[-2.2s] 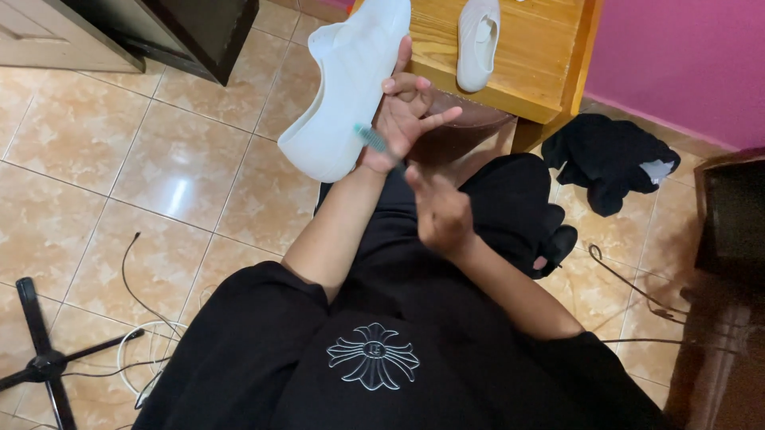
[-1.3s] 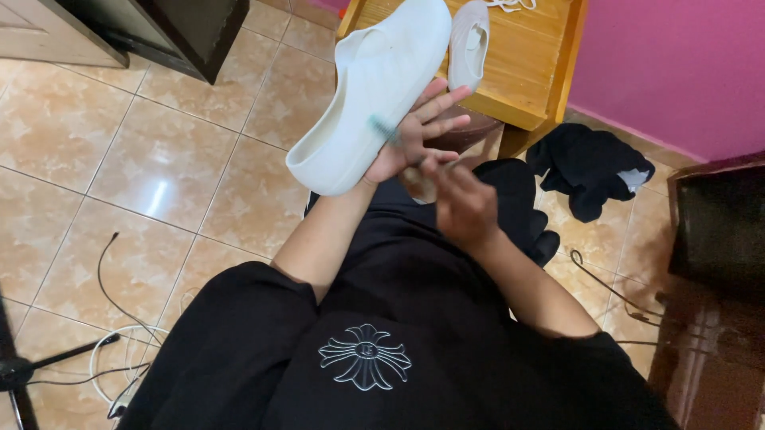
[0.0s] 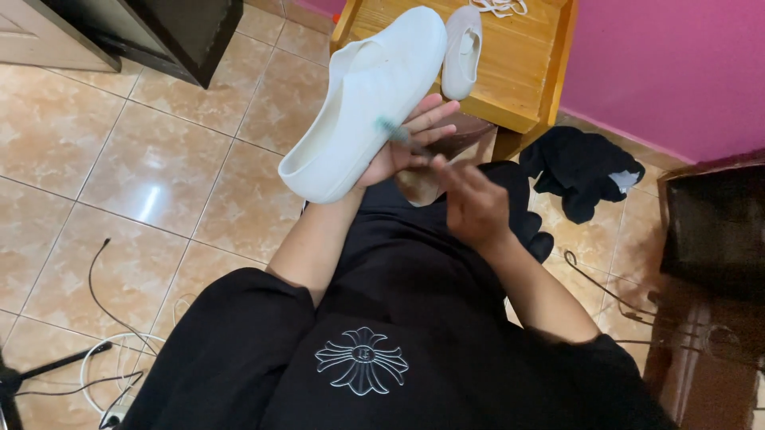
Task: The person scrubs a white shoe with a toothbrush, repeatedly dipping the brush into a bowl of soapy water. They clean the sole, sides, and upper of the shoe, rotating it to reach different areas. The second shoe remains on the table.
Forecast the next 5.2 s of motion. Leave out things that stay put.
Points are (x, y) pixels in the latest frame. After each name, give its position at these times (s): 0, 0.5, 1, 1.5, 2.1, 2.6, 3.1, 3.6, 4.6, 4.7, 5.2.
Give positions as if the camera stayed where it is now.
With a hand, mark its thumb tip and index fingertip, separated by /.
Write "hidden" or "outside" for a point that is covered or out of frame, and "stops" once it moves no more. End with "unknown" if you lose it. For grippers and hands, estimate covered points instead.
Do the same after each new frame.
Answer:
white rubber shoe: (366, 104) (364, 111) (366, 113) (373, 121) (376, 129) (386, 129) (415, 132) (427, 126) (424, 113) (406, 111) (367, 87)
teal toothbrush: (420, 150) (449, 121) (451, 120) (455, 117) (424, 148) (482, 109) (516, 64) (509, 76) (480, 113) (479, 115) (491, 155)
left hand: (380, 93)/(439, 97) (386, 96)/(439, 101) (395, 113)/(449, 114) (388, 120)/(445, 128) (335, 113)/(424, 123) (348, 129)/(431, 144) (412, 148)/(412, 128) (435, 145)/(417, 119) (417, 127)/(414, 100) (391, 120)/(425, 119) (322, 114)/(417, 82)
right hand: (450, 183)/(430, 159) (465, 163)/(457, 129) (467, 172)/(460, 141) (489, 163)/(470, 132) (464, 184)/(435, 161) (511, 146)/(493, 124) (541, 116)/(526, 81) (534, 124)/(520, 92) (460, 154)/(486, 121) (460, 156)/(485, 123) (495, 177)/(481, 161)

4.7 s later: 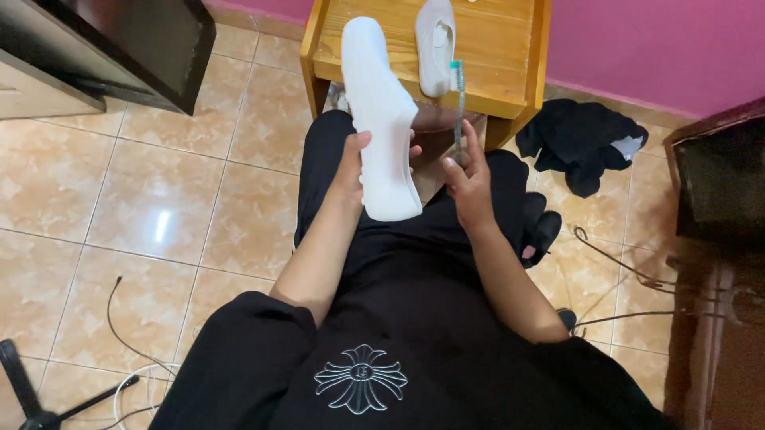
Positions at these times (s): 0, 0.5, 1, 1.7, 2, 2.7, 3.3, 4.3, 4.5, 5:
white rubber shoe: (382, 119) (338, 104) (346, 92) (375, 120) (385, 122) (420, 117) (422, 139) (412, 150) (409, 144) (433, 142)
teal toothbrush: (459, 112) (480, 147) (478, 143) (465, 118) (444, 92) (457, 88) (449, 104) (434, 108) (432, 93) (453, 96)
left hand: (369, 132)/(405, 125) (296, 138)/(388, 91) (311, 104)/(393, 80) (371, 120)/(377, 125) (376, 129)/(393, 129) (396, 131)/(361, 94) (408, 140)/(412, 121) (404, 125)/(384, 129) (424, 164)/(414, 138) (425, 136)/(432, 126)
right hand: (446, 157)/(467, 120) (487, 169)/(471, 154) (484, 166)/(471, 151) (451, 156)/(447, 148) (425, 142)/(430, 122) (448, 123)/(447, 127) (437, 136)/(437, 148) (434, 140)/(439, 144) (429, 132)/(431, 132) (444, 134)/(448, 133)

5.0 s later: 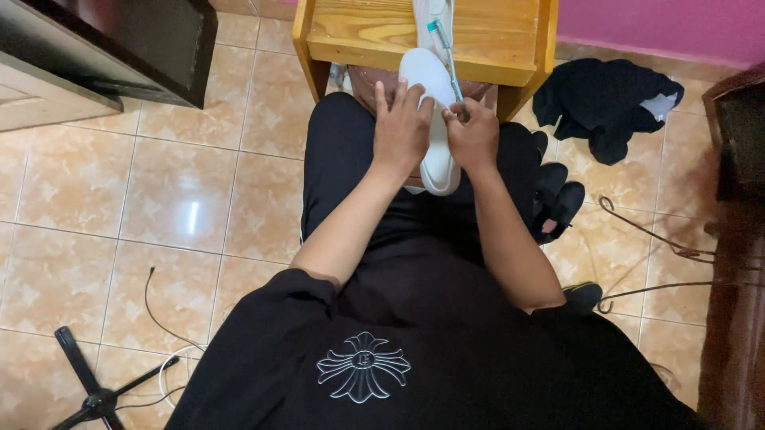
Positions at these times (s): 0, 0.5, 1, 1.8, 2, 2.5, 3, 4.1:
white rubber shoe: (433, 119) (413, 125) (401, 113) (360, 102) (367, 110) (377, 111) (372, 103) (365, 113)
teal toothbrush: (451, 68) (426, 90) (436, 55) (357, 87) (363, 71) (361, 92) (366, 76) (368, 34)
left hand: (423, 114)/(429, 103) (385, 90)/(381, 93) (353, 95)/(380, 97) (332, 81)/(373, 88) (335, 90)/(377, 88) (355, 97)/(371, 96) (354, 108)/(389, 102) (339, 98)/(385, 110)
right hand: (445, 110)/(449, 109) (434, 127)/(437, 120) (425, 101)/(428, 100) (377, 108)/(373, 98) (375, 103)/(373, 95) (388, 91)/(379, 84) (375, 81)/(375, 79) (365, 73)/(376, 41)

